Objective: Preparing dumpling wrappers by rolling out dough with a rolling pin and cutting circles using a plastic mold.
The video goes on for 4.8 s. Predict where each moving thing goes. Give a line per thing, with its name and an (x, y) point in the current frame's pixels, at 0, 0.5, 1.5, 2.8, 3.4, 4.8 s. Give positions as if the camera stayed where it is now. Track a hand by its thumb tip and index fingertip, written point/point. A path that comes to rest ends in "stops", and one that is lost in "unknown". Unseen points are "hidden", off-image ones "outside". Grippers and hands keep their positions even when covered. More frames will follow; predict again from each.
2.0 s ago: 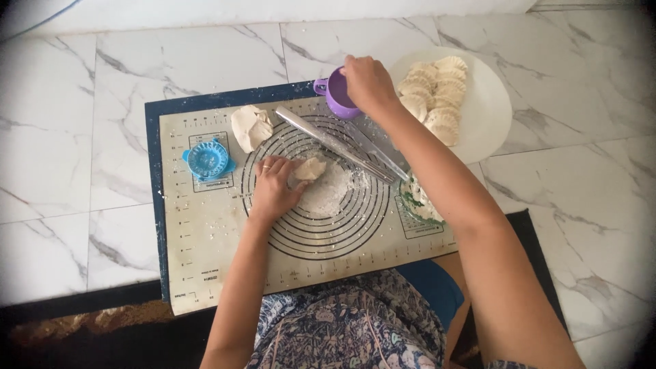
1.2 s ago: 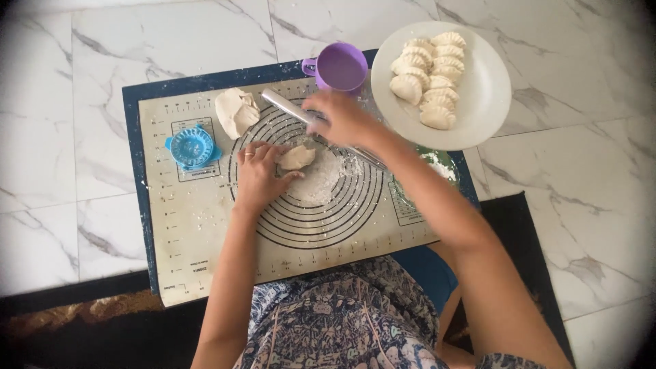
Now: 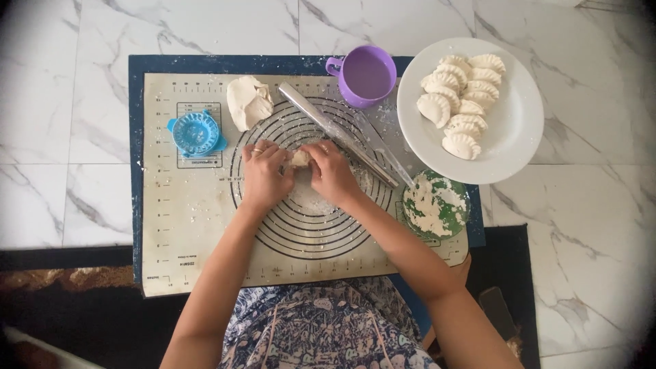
small piece of dough: (299, 158) (301, 157) (307, 170) (312, 157) (308, 154) (304, 157)
left hand: (292, 167)/(288, 160) (292, 165)/(291, 156) (308, 187)/(299, 155) (303, 162)/(297, 160) stops
right hand: (314, 162)/(302, 150) (312, 162)/(305, 149) (320, 182)/(307, 150) (316, 164)/(309, 150) (314, 171)/(304, 149) (318, 164)/(306, 150)

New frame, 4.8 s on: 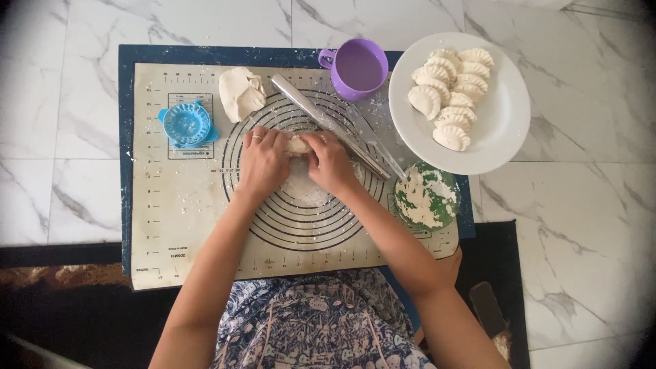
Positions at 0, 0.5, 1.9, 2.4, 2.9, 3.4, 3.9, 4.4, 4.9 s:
left hand: (297, 150)/(288, 138) (286, 149)/(287, 145) (285, 160)/(280, 145) (284, 163)/(283, 138) (285, 156)/(280, 143) (284, 150)/(281, 142) (287, 152)/(281, 143) (295, 177)/(287, 141) (292, 166)/(282, 149)
right hand: (310, 153)/(299, 138) (312, 151)/(299, 139) (299, 178)/(292, 157) (301, 162)/(290, 140) (303, 154)/(293, 142) (305, 166)/(296, 140) (308, 168)/(302, 139) (307, 171)/(292, 138) (308, 160)/(292, 144)

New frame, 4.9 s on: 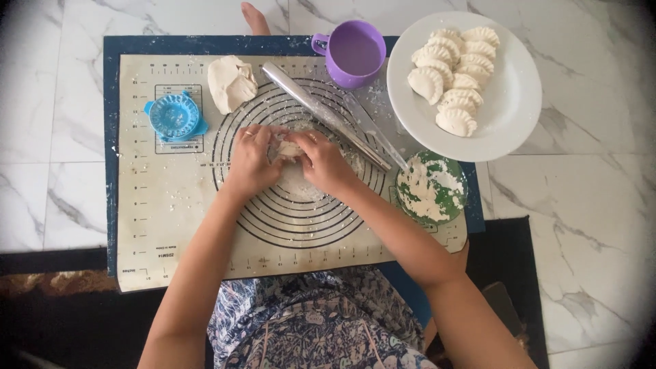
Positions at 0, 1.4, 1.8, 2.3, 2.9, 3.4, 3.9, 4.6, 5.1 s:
small piece of dough: (288, 150) (294, 135) (281, 169) (287, 130) (285, 143) (279, 141) (283, 144) (283, 140) (287, 139)
left hand: (288, 162)/(277, 143) (262, 130)/(247, 108) (262, 129)/(246, 107) (274, 136)/(264, 116) (283, 154)/(273, 132) (292, 151)/(273, 131) (289, 160)/(278, 131) (279, 148)/(274, 135) (274, 149)/(272, 136)
right hand: (305, 155)/(287, 138) (301, 146)/(296, 131) (296, 173)/(282, 159) (304, 146)/(285, 125) (298, 155)/(284, 128) (293, 153)/(282, 129) (298, 155)/(282, 129) (296, 145)/(286, 128) (309, 162)/(286, 133)

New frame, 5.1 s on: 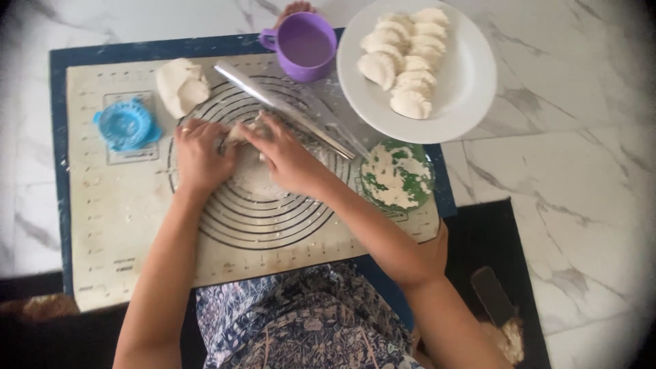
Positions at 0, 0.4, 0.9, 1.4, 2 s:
left hand: (232, 145)/(228, 131) (226, 141)/(225, 130) (225, 137)/(223, 126) (234, 131)/(213, 108) (241, 148)/(240, 129)
right hand: (268, 155)/(237, 125) (381, 179)/(374, 151) (368, 202)/(374, 165) (337, 187)/(319, 147) (264, 135)/(249, 99)

